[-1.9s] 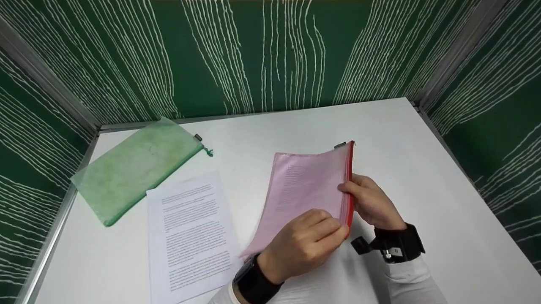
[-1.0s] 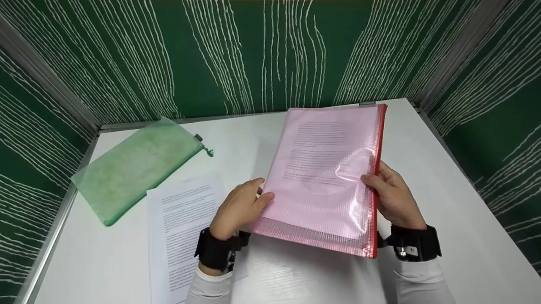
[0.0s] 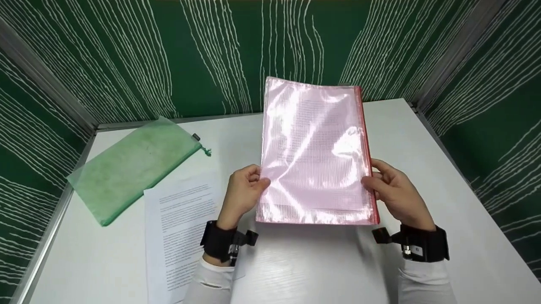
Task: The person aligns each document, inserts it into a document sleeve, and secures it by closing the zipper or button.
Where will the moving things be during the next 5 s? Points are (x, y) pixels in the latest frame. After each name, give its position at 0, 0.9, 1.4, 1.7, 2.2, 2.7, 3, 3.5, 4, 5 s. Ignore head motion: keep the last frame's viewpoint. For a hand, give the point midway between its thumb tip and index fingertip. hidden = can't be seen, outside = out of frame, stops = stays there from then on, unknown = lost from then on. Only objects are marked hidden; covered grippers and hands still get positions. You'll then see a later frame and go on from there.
pink zipper sleeve with document: (314, 150) (318, 137) (319, 143) (319, 148) (318, 152) (316, 154) stops
left hand: (277, 179) (290, 162) (294, 165) (296, 166) (297, 168) (292, 173) (286, 180) (231, 181) (191, 170) (175, 161)
right hand: (372, 168) (386, 164) (384, 167) (383, 169) (380, 172) (376, 175) (376, 176) (366, 172) (287, 163) (234, 172)

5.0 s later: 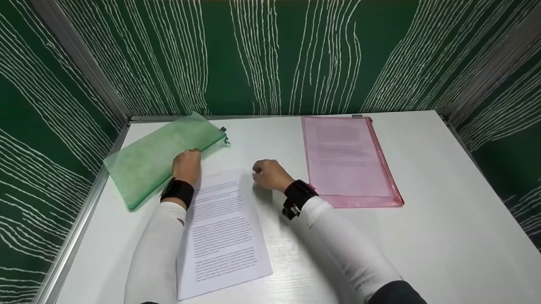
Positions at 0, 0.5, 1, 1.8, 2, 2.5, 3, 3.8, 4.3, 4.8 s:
green zipper sleeve: (163, 159) (204, 161) (243, 154) (311, 157) (328, 167) (332, 171) (321, 197) (337, 180) (327, 190) (325, 187)
left hand: (207, 156) (236, 157) (278, 165) (315, 114) (327, 120) (327, 147) (318, 157) (318, 158) (307, 175) (303, 176)
right hand: (264, 170) (261, 146) (288, 146) (339, 120) (339, 127) (331, 138) (346, 151) (332, 167) (319, 179) (314, 183)

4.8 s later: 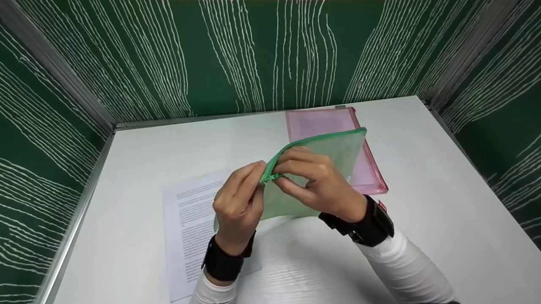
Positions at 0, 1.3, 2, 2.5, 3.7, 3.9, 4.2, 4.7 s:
green zipper sleeve: (298, 179) (294, 206) (291, 203) (291, 202) stops
left hand: (274, 170) (288, 177) (280, 175) (277, 174) (273, 173) stops
right hand: (286, 175) (300, 182) (303, 175) (307, 173) (311, 166) (313, 166) (316, 165) (318, 165)

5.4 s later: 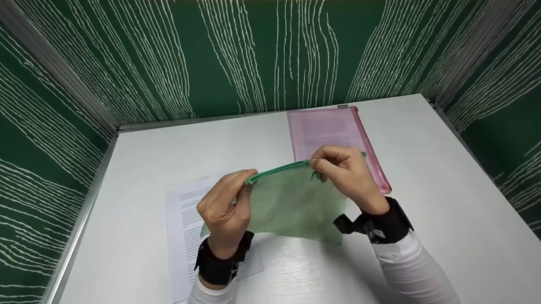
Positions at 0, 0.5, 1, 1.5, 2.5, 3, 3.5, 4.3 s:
left hand: (264, 174) (263, 174) (262, 174) (261, 174) (255, 174) (252, 173) stops
right hand: (325, 164) (330, 161) (335, 160) (337, 160) (344, 159) (349, 156) (352, 154) (359, 152)

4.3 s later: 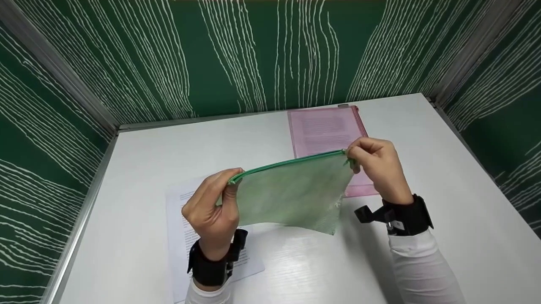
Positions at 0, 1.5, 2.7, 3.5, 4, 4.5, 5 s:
right hand: (360, 152) (372, 151) (379, 150) (384, 151) stops

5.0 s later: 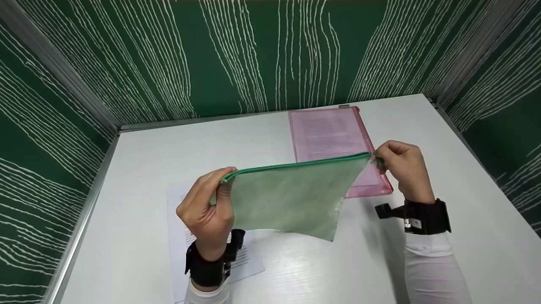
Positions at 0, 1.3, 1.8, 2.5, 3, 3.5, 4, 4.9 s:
green zipper sleeve: (285, 196) (285, 204) (292, 194) (291, 193) (288, 195) (295, 178) (297, 177) (292, 194)
left hand: (242, 170) (262, 132) (277, 144) (332, 179) (314, 169) (323, 171) (331, 171) (335, 191)
right hand: (388, 153) (330, 173) (329, 169) (325, 165) (326, 167) (339, 147) (347, 143) (327, 157)

